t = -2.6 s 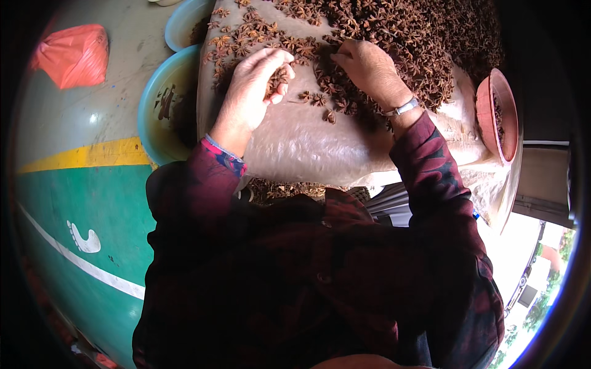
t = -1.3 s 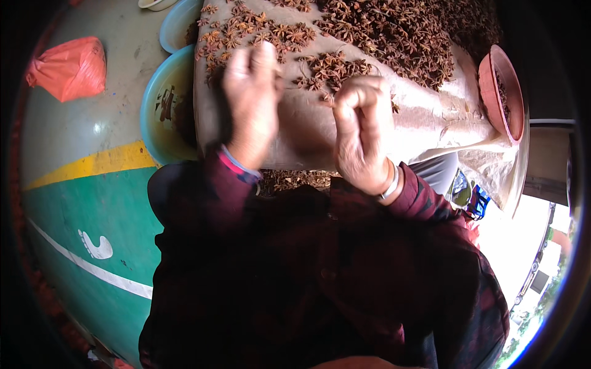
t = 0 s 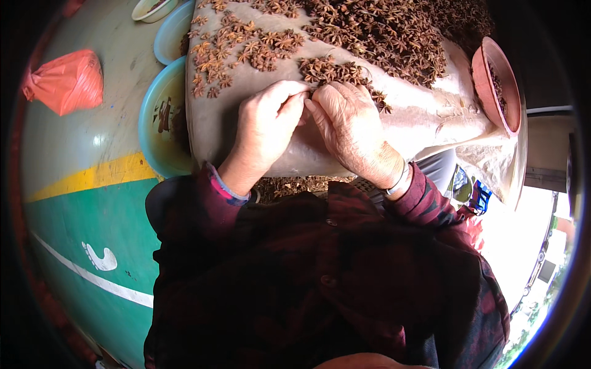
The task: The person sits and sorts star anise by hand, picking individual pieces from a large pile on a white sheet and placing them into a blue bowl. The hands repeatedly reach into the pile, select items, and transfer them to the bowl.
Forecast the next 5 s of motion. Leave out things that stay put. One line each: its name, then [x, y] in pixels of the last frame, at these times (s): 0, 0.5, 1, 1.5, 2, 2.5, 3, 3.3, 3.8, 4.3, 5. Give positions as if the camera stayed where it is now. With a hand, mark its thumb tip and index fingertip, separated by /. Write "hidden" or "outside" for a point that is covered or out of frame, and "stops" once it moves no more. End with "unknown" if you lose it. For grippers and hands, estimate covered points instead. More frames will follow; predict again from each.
handful of star anise: hidden [254, 79] hidden hidden hidden hidden [254, 98] hidden hidden hidden [228, 71]
brown star anise pod: hidden hidden hidden hidden hidden hidden hidden [309, 93] [283, 77] [292, 51] hidden
left hand: [301, 94]/[306, 91] [240, 52]/[255, 68] [327, 102]/[327, 105] [340, 151]/[330, 158] [274, 73]/[279, 95] [300, 78]/[302, 71] [260, 66]/[266, 97] [285, 100]/[280, 91] [278, 86]/[278, 87] [285, 56]/[295, 61] [234, 50]/[236, 45]
right hand: [308, 102]/[321, 103] [342, 54]/[334, 44] [337, 118]/[337, 110] [386, 80]/[381, 76] [332, 80]/[340, 78] [309, 88]/[312, 85] [336, 142]/[338, 136] [314, 96]/[312, 87] [301, 83]/[288, 62] [286, 59]/[290, 63] [301, 160]/[304, 137]

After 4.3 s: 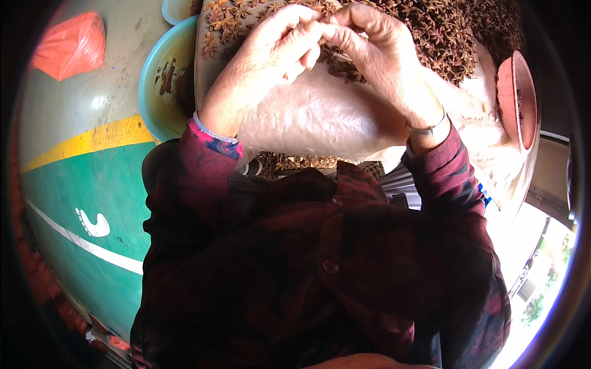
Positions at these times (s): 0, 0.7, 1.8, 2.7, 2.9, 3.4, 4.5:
handful of star anise: hidden [247, 30] hidden hidden [278, 42] [273, 48] hidden
left hand: [317, 22]/[326, 29] [258, 7]/[261, 3] [313, 66]/[312, 56] [335, 48]/[331, 32] [270, 2]/[297, 11] [279, 10]/[290, 28] [257, 11]/[265, 7]
right hand: [317, 25]/[320, 31] [318, 139]/[325, 114] [366, 66]/[367, 61] [352, 55]/[353, 50] [315, 116]/[316, 112] [339, 63]/[348, 60] [296, 145]/[305, 135]

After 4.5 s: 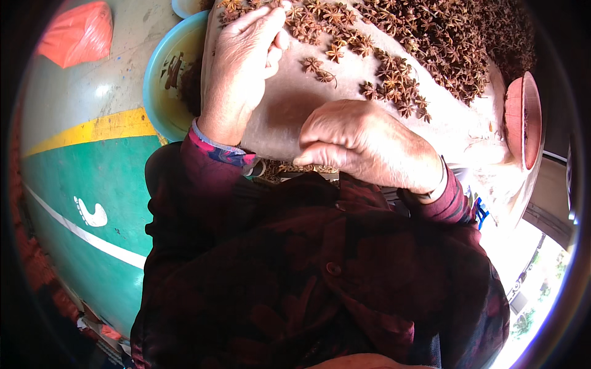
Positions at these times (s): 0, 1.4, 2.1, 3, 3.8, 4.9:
handful of star anise: hidden [331, 86] hidden hidden [291, 58] [297, 61]
star anise pod with long stem: [324, 77] [324, 77] [334, 67] hidden hidden hidden
left hand: [275, 13]/[283, 9] [346, 85]/[353, 73] [316, 57]/[326, 47] [374, 128]/[351, 143] [305, 27]/[313, 34] [329, 59]/[338, 43]
right hand: [307, 157]/[316, 147] [397, 98]/[411, 73] [389, 70]/[390, 63] [392, 113]/[395, 105] [348, 29]/[345, 26] [345, 57]/[342, 64]

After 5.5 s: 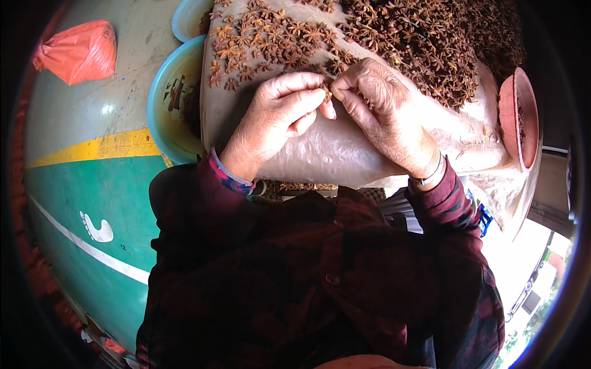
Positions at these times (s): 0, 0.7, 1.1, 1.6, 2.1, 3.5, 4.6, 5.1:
brown star anise pod: [327, 92] [343, 98] hidden hidden hidden hidden hidden hidden
left hand: [317, 92]/[330, 86] [336, 104]/[343, 98] [278, 62]/[273, 50] [272, 57]/[262, 34] [339, 95]/[342, 98] [316, 88]/[330, 73] [317, 99]/[341, 84] [300, 83]/[318, 64]
right hand: [341, 96]/[342, 91] [352, 112]/[353, 105] [337, 128]/[334, 126] [309, 56]/[313, 50] [344, 79]/[348, 77] [357, 118]/[356, 94] [485, 133]/[473, 129] [370, 61]/[368, 51]

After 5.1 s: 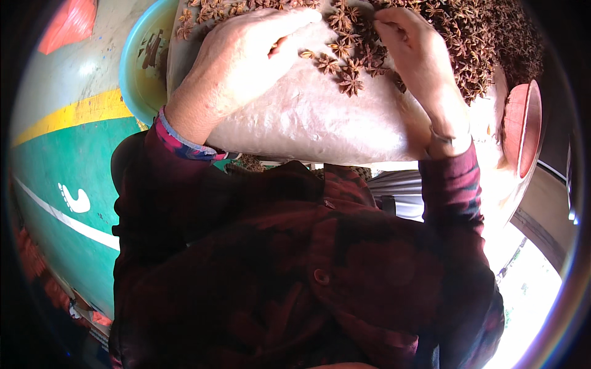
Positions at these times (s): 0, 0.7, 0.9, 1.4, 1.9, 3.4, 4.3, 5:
small dark star anise piece: hidden [365, 45] [400, 37] [408, 56] hidden hidden hidden hidden
orange-brown star anise pod: hidden hidden hidden hidden hidden hidden [333, 34] [325, 5]
left hand: [290, 37]/[315, 17] [315, 23]/[315, 1] [300, 15]/[296, 2] [301, 4]/outside [323, 38]/[321, 17] outside/[278, 0] [326, 31]/[327, 33] outside
right hand: [379, 26]/[379, 14] [369, 57]/[375, 52] [402, 45]/[400, 46] [414, 62]/[407, 52] [416, 69]/[411, 56] [359, 41]/[364, 24] [328, 52]/[344, 9] [383, 77]/[381, 92]

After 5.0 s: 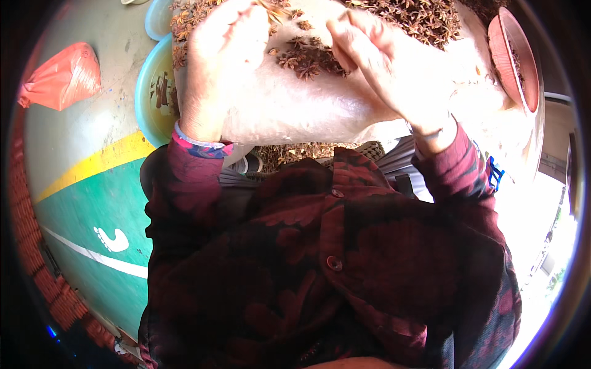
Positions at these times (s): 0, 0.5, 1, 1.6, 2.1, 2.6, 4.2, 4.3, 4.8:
left hand: [243, 17]/[247, 9] [283, 65]/[282, 48] [270, 64]/[278, 52] [322, 87]/[321, 90] [316, 83]/[303, 51] [346, 105]/[334, 121] [359, 75]/[358, 80] [364, 79]/[360, 86] [322, 38]/[333, 46]
right hand: [324, 45]/[335, 60] [379, 75]/[379, 63] [308, 44]/[319, 42] [340, 96]/[346, 95] [368, 100]/[371, 106] [362, 127]/[371, 130] [360, 66]/[357, 76] [367, 69]/[362, 78] [376, 43]/[378, 35]

